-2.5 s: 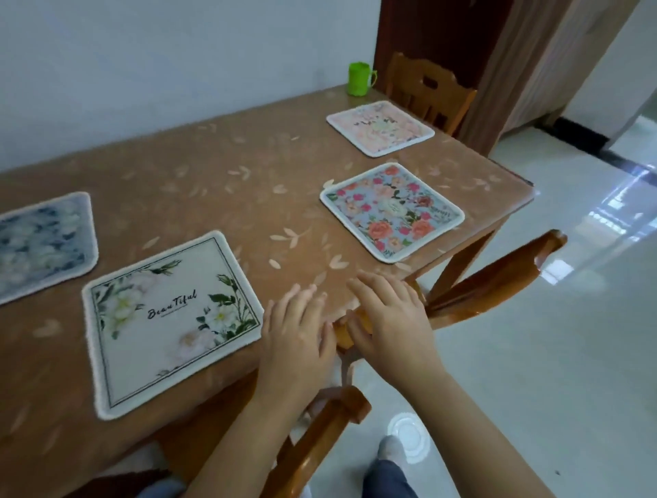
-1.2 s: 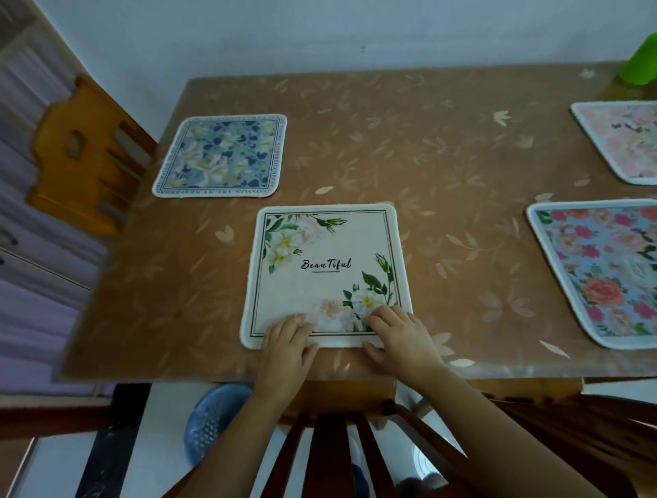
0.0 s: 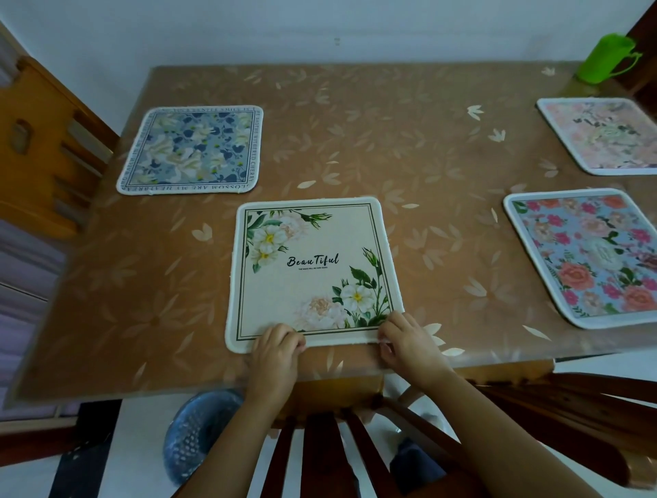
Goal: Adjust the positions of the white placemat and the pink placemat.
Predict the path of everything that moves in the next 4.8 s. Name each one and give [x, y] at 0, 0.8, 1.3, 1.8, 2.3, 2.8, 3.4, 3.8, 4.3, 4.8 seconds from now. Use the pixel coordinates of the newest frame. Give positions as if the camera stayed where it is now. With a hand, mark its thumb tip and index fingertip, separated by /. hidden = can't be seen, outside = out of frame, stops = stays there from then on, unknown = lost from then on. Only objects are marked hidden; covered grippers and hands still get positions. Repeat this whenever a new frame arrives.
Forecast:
white floral placemat with 'Beautiful' text: [313, 268] [332, 267] stops
left hand: [299, 346]/[300, 349] [313, 350]/[315, 348] [322, 352]/[324, 349] [323, 352]/[324, 348] [323, 350]/[323, 347] [329, 328]/[309, 290] [319, 223]/[305, 201] [319, 253]/[304, 227] [332, 318]/[319, 305] [427, 302]/[410, 275]
right hand: [386, 349]/[385, 340] [399, 334]/[396, 334] [406, 336]/[405, 335] [406, 343]/[405, 340] [408, 351]/[409, 345] [378, 327]/[380, 293] [331, 234]/[334, 205] [347, 260]/[358, 230] [356, 312]/[364, 278] [454, 303]/[449, 267]

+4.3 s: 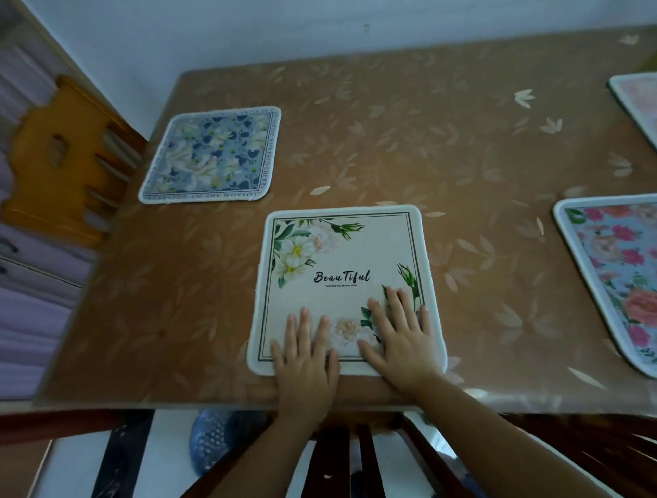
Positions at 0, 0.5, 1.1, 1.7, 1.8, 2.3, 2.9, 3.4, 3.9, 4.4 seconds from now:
blue placemat with pink roses: [621, 272] [621, 272] [621, 272] [624, 277] [625, 277] [636, 276] [610, 275] [609, 277] [618, 279] [626, 280]
left hand: [333, 344]/[324, 325] [440, 335]/[423, 301] outside/[649, 317] outside outside outside [648, 374]/[649, 371] [645, 371]/[636, 365] [641, 374]/[633, 368] [647, 371]/[633, 366]
right hand: [360, 338]/[373, 297] [474, 339]/[471, 294] outside outside outside outside outside outside outside outside

